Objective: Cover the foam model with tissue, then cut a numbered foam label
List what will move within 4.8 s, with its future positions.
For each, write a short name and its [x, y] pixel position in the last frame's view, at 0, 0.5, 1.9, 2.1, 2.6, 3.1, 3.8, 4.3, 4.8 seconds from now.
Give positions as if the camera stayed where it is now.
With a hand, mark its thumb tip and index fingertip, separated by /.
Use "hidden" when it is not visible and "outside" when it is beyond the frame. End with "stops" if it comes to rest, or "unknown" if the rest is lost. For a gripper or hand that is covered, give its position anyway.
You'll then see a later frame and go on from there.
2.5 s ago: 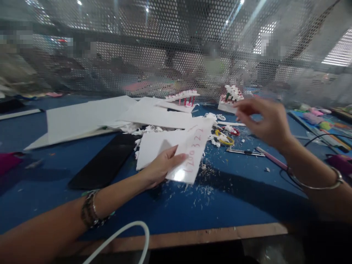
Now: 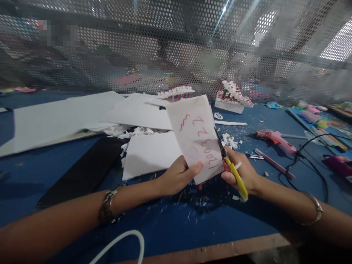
white foam label with red numbers: [196, 138] [197, 141] [214, 131] [219, 132] [200, 133] [171, 106] [180, 117] [181, 119] [184, 119]
scissors with red and yellow handles: [228, 161] [229, 162] [251, 131] [244, 136] [240, 141] [231, 154] [234, 160] stops
left hand: [210, 163]/[210, 173] [212, 169]/[211, 181] [187, 150]/[191, 145] [184, 135]/[189, 130] [199, 158]/[206, 152] [197, 144]/[195, 140] [200, 156]/[196, 154] [200, 158]/[199, 155] [202, 158]/[198, 163]
right hand: [221, 177]/[220, 163] [224, 180]/[220, 166] [242, 133]/[235, 136] [250, 127]/[228, 136] [220, 152]/[224, 151] [232, 167]/[227, 165] [235, 178]/[229, 168] [234, 178]/[238, 170] [240, 188]/[227, 170]

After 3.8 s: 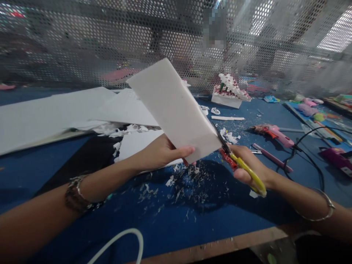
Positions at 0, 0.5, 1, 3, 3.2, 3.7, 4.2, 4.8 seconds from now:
white foam label with red numbers: [174, 111] [176, 114] [178, 114] hidden [174, 115] [179, 118] stops
left hand: [197, 153]/[193, 151] [197, 155]/[196, 152] [199, 154]/[195, 160] unknown
right hand: [235, 174]/[227, 164] [233, 175]/[237, 166] [240, 185]/[225, 165] [245, 183]/[234, 170] [240, 181]/[236, 170] [243, 189]/[231, 167] [235, 185]/[226, 164] [228, 180]/[236, 171]

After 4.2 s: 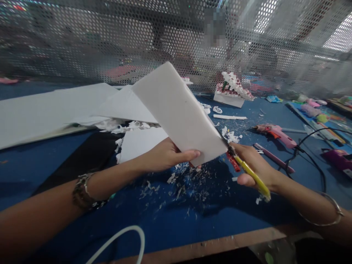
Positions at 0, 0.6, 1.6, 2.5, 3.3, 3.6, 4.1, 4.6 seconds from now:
white foam label with red numbers: [180, 114] [181, 117] [186, 120] [190, 125] [189, 125] [185, 122] [190, 126] [190, 128]
scissors with red and yellow handles: [237, 158] [238, 159] [238, 146] [233, 161] stops
left hand: [203, 155]/[199, 159] [202, 156]/[201, 162] [203, 158]/[204, 153] [205, 163]/[204, 166] [205, 164]/[203, 167] [202, 164]/[203, 165] [205, 168]/[202, 168] [206, 167]/[204, 168]
right hand: [238, 184]/[228, 163] [230, 179]/[238, 170] [218, 159]/[231, 158] [233, 179]/[224, 168] [232, 185]/[233, 173] [234, 186]/[233, 172] [245, 193]/[218, 168] [244, 181]/[230, 175]

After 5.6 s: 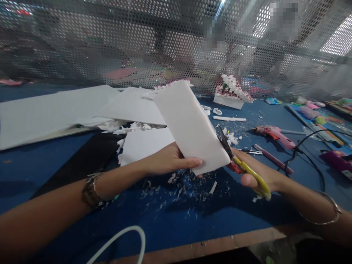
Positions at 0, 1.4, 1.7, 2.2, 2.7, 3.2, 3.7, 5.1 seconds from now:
white foam label with red numbers: [191, 128] [189, 127] [189, 127] [187, 126] [190, 127] [190, 128] [190, 131] [198, 137]
scissors with red and yellow handles: hidden [234, 164] [233, 163] [232, 161] [232, 161] [231, 160] [231, 160] [230, 156]
left hand: [204, 166]/[206, 162] [203, 163]/[206, 160] [204, 165]/[207, 159] [202, 165]/[205, 156] [203, 165]/[207, 158] [202, 169]/[205, 161] [204, 170]/[207, 163] [208, 173]/[210, 169]

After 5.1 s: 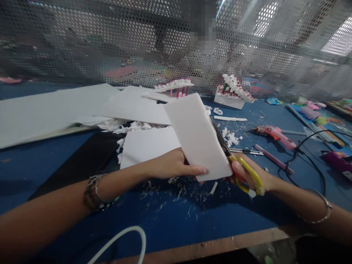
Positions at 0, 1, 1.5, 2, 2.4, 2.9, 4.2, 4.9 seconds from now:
white foam label with red numbers: [198, 137] [205, 149] [209, 159] [216, 169] [208, 144] [212, 152] [205, 167] [191, 136]
scissors with red and yellow handles: [231, 157] [234, 155] [236, 158] [240, 140] [243, 130] [224, 105] [221, 121] [221, 95]
left hand: [209, 174]/[211, 169] [212, 185]/[217, 175] [215, 193]/[217, 183] [220, 206]/[223, 194] [212, 173]/[209, 172] [183, 142]/[199, 135] [192, 187]/[195, 155] [181, 151]/[181, 138]
right hand: [230, 166]/[230, 178] [236, 160]/[233, 173] [239, 158]/[229, 177] unknown

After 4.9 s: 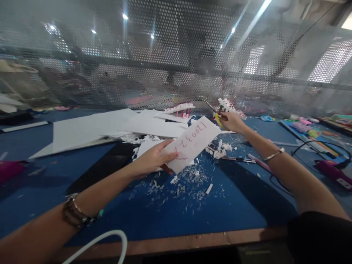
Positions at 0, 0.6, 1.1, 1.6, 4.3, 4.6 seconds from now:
white foam label with red numbers: [190, 144] [201, 133] [202, 143] [203, 147] [199, 141] [207, 141]
scissors with red and yellow handles: [216, 114] [235, 150] [234, 153] [234, 157] [233, 143] [237, 133]
left hand: [182, 153]/[183, 146] [193, 141]/[191, 138] [191, 151]/[192, 144] [192, 154]/[193, 148] [182, 149]/[184, 150] [191, 136]/[187, 138]
right hand: [219, 121]/[221, 123] [240, 161]/[228, 161] [237, 163]/[227, 162] [236, 169]/[226, 163] [226, 142]/[224, 144] [223, 141]/[229, 136]

